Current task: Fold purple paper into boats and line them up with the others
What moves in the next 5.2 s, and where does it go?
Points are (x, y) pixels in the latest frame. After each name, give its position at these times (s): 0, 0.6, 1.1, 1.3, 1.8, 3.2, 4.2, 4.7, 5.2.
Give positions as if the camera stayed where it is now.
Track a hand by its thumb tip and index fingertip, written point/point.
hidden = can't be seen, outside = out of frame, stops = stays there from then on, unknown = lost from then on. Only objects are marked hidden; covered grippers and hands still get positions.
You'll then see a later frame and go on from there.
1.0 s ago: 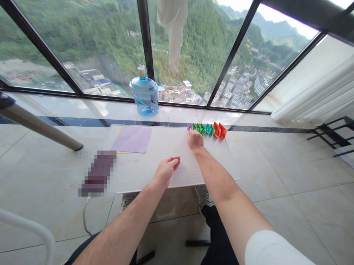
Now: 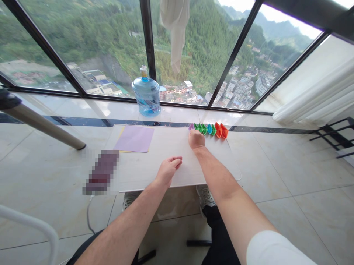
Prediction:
purple paper sheet: (136, 138) (136, 138) (136, 138) (136, 138) (136, 138) (134, 139) (136, 139) (137, 131) (166, 142)
left hand: (183, 160)/(182, 159) (183, 160)/(183, 159) (183, 159)/(182, 159) (183, 159)/(182, 159) (160, 152)/(161, 148) (155, 158)/(153, 153) (156, 158)/(152, 152) (156, 157)/(152, 152) (146, 138)/(147, 142)
right hand: (191, 134)/(191, 134) (192, 134)/(191, 134) (191, 136)/(191, 135) (191, 135)/(191, 137) (166, 138)/(167, 141) (148, 137)/(152, 130) (148, 138)/(150, 130) (151, 127)/(151, 130) (178, 138)/(182, 141)

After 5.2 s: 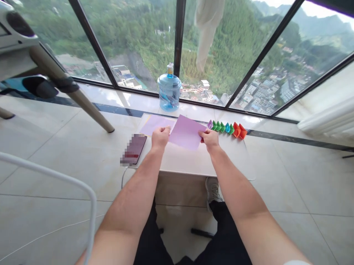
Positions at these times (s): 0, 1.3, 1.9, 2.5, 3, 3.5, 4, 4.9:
purple paper sheet: (188, 132) (204, 145) stops
left hand: (170, 127)/(170, 130) (193, 147)/(187, 145) (195, 141)/(190, 139) (193, 141)/(185, 135) (194, 142)/(187, 138) stops
right hand: (198, 131)/(201, 134) (210, 157)/(209, 148) (212, 147)/(211, 146) (213, 146)/(215, 149) (212, 146)/(213, 146) stops

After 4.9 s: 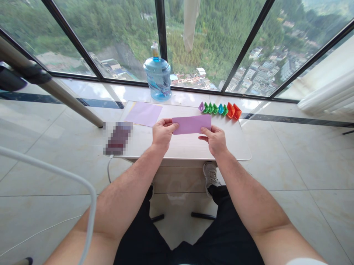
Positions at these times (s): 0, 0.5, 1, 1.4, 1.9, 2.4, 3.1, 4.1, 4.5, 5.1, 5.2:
purple paper sheet: (191, 124) (198, 149) (194, 140) (192, 141) (193, 139) (196, 135) (197, 131) (202, 126) (189, 138) stops
left hand: (180, 124)/(174, 121) (191, 138)/(191, 132) (191, 124)/(185, 128) (186, 122)/(181, 124) (190, 124)/(185, 130) (194, 128)/(189, 133) (194, 132)/(189, 136) (193, 135)/(190, 137) (185, 133)/(184, 136) (184, 132)/(183, 137) (181, 131)/(181, 135)
right hand: (200, 128)/(202, 128) (191, 136)/(191, 135) (197, 124)/(198, 128) (196, 125)/(197, 129) (199, 122)/(200, 127) (203, 120)/(204, 126) (208, 118)/(209, 124) (214, 115)/(215, 121) (196, 127)/(201, 116) (193, 133)/(194, 136) (196, 131)/(197, 134)

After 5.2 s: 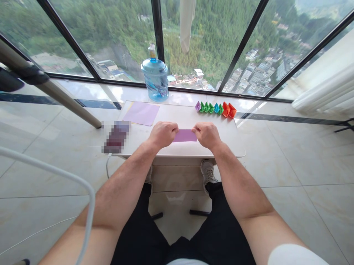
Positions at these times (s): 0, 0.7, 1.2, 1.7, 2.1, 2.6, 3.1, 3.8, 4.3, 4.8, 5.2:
left hand: (178, 130)/(178, 133) (178, 131)/(177, 135) (171, 129)/(171, 132) (177, 137)/(180, 137) (178, 138)/(182, 135) (178, 137)/(180, 135) (178, 137)/(183, 135) (180, 137)/(183, 136) (179, 141)/(184, 139) (180, 140)/(183, 140) (183, 141)/(185, 136)
right hand: (192, 129)/(193, 132) (190, 132)/(189, 134) (194, 128)/(197, 131) (187, 134)/(188, 134) (188, 134)/(184, 133) (188, 138)/(182, 137) (187, 140)/(182, 138) (188, 141)/(181, 139) (188, 141)/(181, 139) (191, 142)/(187, 143) (186, 141)/(185, 139)

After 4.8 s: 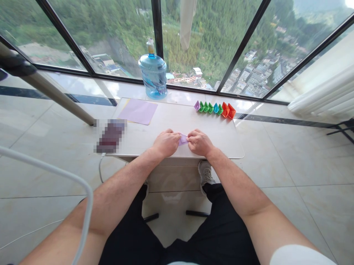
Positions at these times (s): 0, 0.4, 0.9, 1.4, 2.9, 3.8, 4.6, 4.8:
left hand: (179, 141)/(182, 141) (182, 141)/(184, 136) (182, 141)/(182, 135) (182, 143)/(183, 140) (182, 143)/(185, 143) (181, 145)/(186, 142) (180, 146)/(186, 141) (180, 147)/(188, 136)
right hand: (189, 142)/(186, 143) (184, 142)/(184, 140) (192, 137)/(191, 138) (185, 135)/(180, 133) (196, 138)/(191, 136) (189, 130)/(191, 131) stops

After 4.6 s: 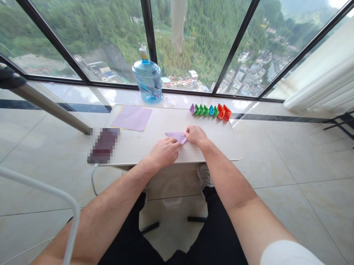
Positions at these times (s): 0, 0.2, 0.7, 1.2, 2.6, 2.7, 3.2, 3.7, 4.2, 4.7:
left hand: (177, 151)/(182, 145) (177, 151)/(184, 140) (177, 151)/(184, 142) (177, 152)/(184, 143) (177, 152)/(184, 144) (177, 154)/(184, 145) (175, 145)/(173, 135) (174, 146)/(174, 141) (177, 151)/(179, 143) (177, 148)/(180, 141)
right hand: (185, 134)/(186, 135) (185, 134)/(186, 135) (185, 134)/(186, 135) (185, 135)/(187, 135) (184, 141)/(189, 138) (184, 142)/(190, 138) (184, 145)/(185, 138) (182, 146)/(183, 137) (182, 146)/(183, 137) (182, 145)/(177, 139)

